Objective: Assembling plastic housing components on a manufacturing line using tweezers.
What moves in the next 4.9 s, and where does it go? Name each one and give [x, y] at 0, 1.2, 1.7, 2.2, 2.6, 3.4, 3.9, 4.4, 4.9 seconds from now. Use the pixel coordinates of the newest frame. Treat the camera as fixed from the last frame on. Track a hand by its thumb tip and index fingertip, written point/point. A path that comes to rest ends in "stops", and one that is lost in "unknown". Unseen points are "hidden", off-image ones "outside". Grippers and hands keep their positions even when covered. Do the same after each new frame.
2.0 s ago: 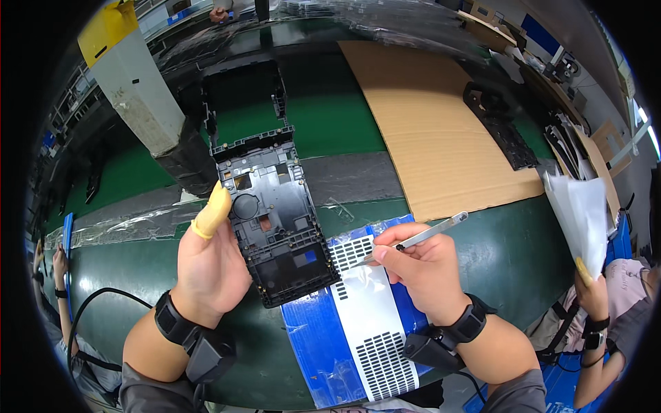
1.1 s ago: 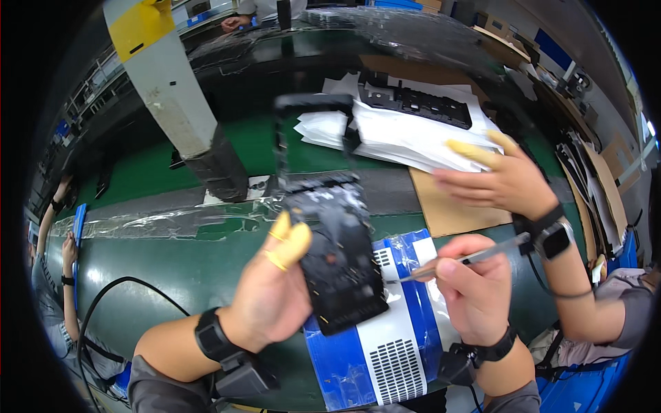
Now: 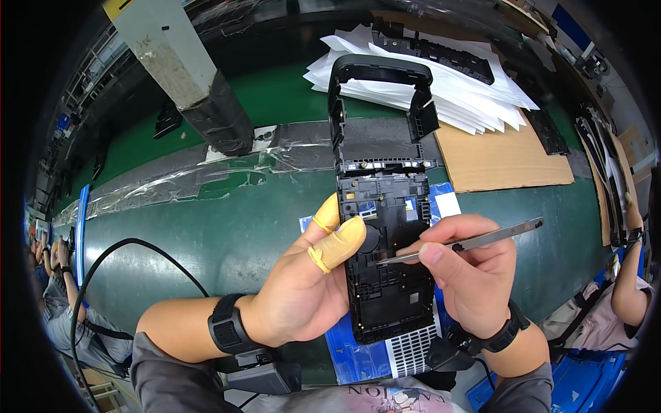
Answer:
metal tweezers: [460, 246] [474, 66] [481, 84] [567, 280] [566, 303] [502, 294] [446, 284] [437, 191] [433, 191]
black plastic housing frame: [384, 212] [383, 25] [376, 4] [445, 55] [340, 33] [271, 38] stops
black plastic housing frame: [436, 54] [463, 57] [480, 58] [579, 233] [579, 249] [261, 227] [266, 232] [301, 228] [275, 212]
stack of white sheets: [434, 85] [434, 85] [434, 85] [446, 79] [355, 47] [298, 52] stops
sticker sheet on blue board: [390, 349] [390, 349] [390, 349] [390, 349] [390, 349] [390, 349] [390, 254] stops
left hand: [361, 220]/[381, 187] outside/[367, 1] outside [443, 137]/[460, 83] [354, 76]/[374, 56] [219, 254]/[218, 191] [214, 195]/[271, 200] [271, 239]/[278, 187] [253, 230]/[247, 185]
right hand: [430, 254]/[428, 234] [492, 76]/[485, 72] [508, 93]/[504, 89] [576, 283]/[579, 278] [575, 299]/[579, 296] [397, 314]/[379, 293] [457, 283]/[448, 258] [425, 158]/[395, 216] [405, 202]/[399, 198]

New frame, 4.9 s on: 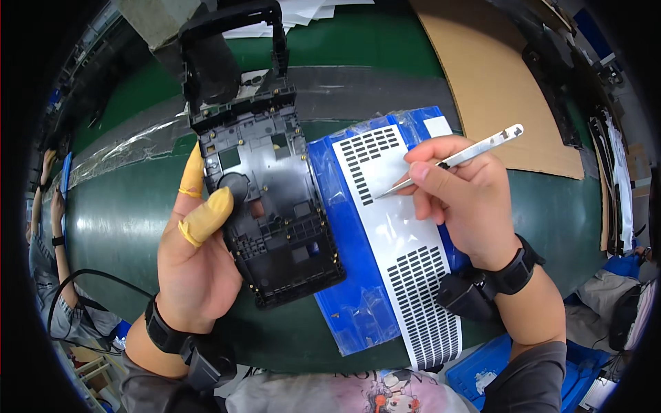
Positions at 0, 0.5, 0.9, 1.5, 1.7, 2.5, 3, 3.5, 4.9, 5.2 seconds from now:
metal tweezers: [452, 161] [454, 170] [426, 256] [423, 254] [427, 255] [446, 162] [467, 174] [425, 232] [547, 163] [562, 174]
black plastic housing frame: [260, 170] [251, 186] [300, 210] [298, 212] [299, 207] [247, 188] [279, 191] [319, 215] [487, 244] [540, 41]
left hand: [227, 193]/[226, 137] [239, 201]/[250, 134] [282, 242]/[287, 163] [284, 244]/[281, 157] [310, 279]/[286, 168] [235, 216]/[237, 140] [257, 215]/[262, 142] [297, 257]/[292, 173] [281, 201]/[281, 130] outside
right hand: [419, 169]/[411, 164] [423, 179]/[413, 164] [388, 276]/[373, 243] [386, 272]/[374, 243] [383, 273]/[371, 244] [414, 168]/[403, 155] [436, 180]/[420, 157] [384, 246]/[368, 214] [506, 163]/[487, 134] [547, 162]/[541, 155]

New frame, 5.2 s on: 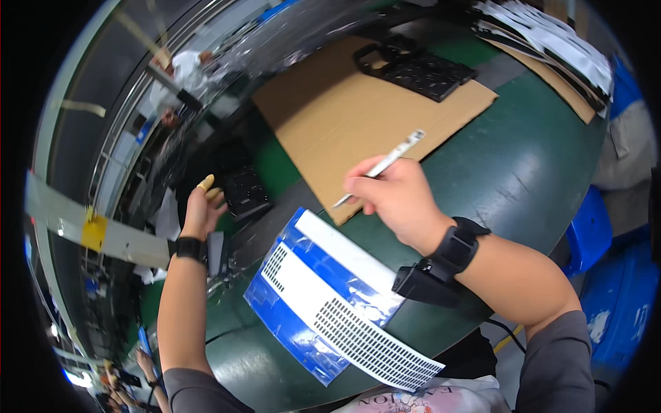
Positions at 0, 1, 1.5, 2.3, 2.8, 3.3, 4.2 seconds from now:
metal tweezers: [380, 167] [359, 180] [332, 262] [331, 267] [310, 317] [323, 306] [338, 265]
black plastic housing frame: [415, 70] [195, 176] [246, 307] [266, 305] [286, 305] [290, 299] [243, 297]
left hand: [206, 182]/[215, 182] [176, 182]/[183, 165] [221, 310]/[227, 293] [234, 320]/[239, 297] [242, 321]/[258, 294] [269, 329]/[266, 295] [227, 319]/[223, 286]
right hand: [349, 181]/[346, 181] [327, 205]/[323, 202] [320, 283]/[315, 277] [321, 280]/[315, 269] [302, 329]/[298, 312] [314, 319]/[309, 303] [329, 281]/[319, 272]

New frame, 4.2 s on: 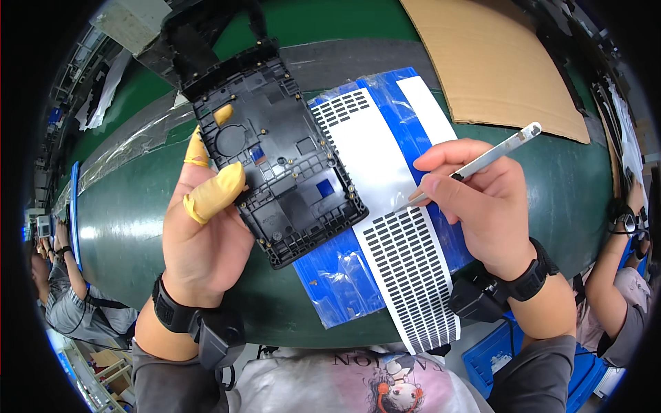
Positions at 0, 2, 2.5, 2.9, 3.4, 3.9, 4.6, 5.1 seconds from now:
metal tweezers: [465, 172] [475, 194] [466, 191] [463, 206] [461, 206] [460, 193] [460, 187] [459, 185]
black plastic housing frame: [263, 139] [404, 154] [379, 137] [350, 109] [350, 105] [356, 112] [362, 120] [359, 123]
left hand: [228, 171]/[234, 108] [379, 272]/[357, 154] [355, 223]/[344, 155] [342, 190]/[319, 121] [347, 197]/[315, 122] [353, 196]/[324, 121] [347, 180]/[337, 125] unknown
right hand: [433, 184]/[424, 164] [443, 203]/[439, 180] [434, 207]/[426, 184] [421, 225]/[411, 203] [416, 225]/[409, 206] [424, 217]/[415, 194] [437, 195]/[431, 177] [435, 196]/[430, 177]

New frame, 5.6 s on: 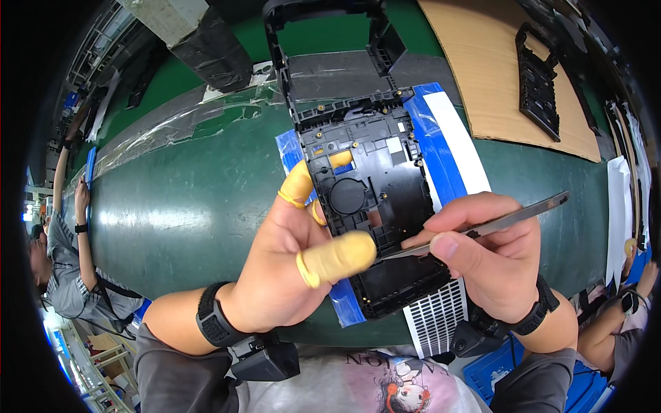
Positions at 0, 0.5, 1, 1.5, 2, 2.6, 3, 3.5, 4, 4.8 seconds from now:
metal tweezers: [474, 232] [534, 191] [561, 187] [571, 178] [474, 185] [473, 195] [499, 210] [474, 231] stops
black plastic housing frame: [364, 178] [465, 130] outside hidden hidden hidden hidden hidden hidden hidden
black plastic housing frame: [539, 86] [539, 86] [539, 86] [493, 34] [294, 131] [298, 145] [316, 144] [363, 181] stops
left hand: [368, 241]/[343, 148] [364, 210]/[347, 115] [488, 42]/[472, 28] [472, 8]/outside [247, 131]/[266, 109] [253, 152]/[281, 117] [290, 166]/[306, 120] [329, 184]/[348, 139] [335, 191]/[352, 141] [333, 184]/[356, 148]
right hand: [444, 249]/[435, 223] [506, 190]/[495, 176] [535, 183]/[525, 170] [551, 173]/[540, 163] [435, 200]/[430, 188] [442, 207]/[434, 189] [469, 216]/[462, 188] [441, 247]/[434, 214] [439, 244]/[438, 215] [440, 240]/[433, 213]

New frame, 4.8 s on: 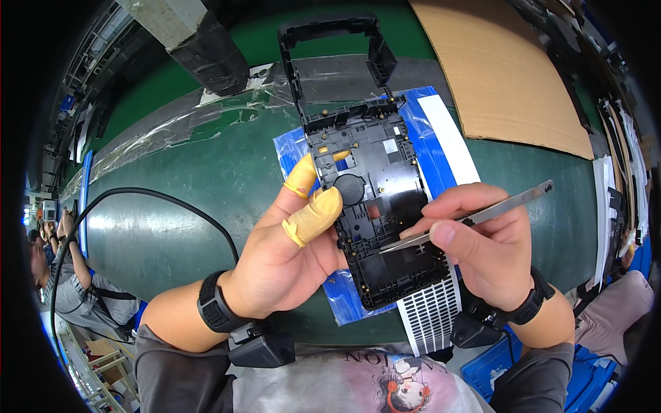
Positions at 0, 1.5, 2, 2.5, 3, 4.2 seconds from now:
metal tweezers: [467, 221] [465, 220] [464, 226] [472, 186] [461, 201] [471, 215]
black plastic housing frame: [365, 179] hidden [361, 179] [278, 121] [277, 132] [390, 193]
right hand: [438, 235]/[430, 209] [435, 234]/[429, 209] [431, 238]/[425, 212] [445, 194]/[437, 176] [424, 215]/[416, 198] [443, 221]/[430, 193]

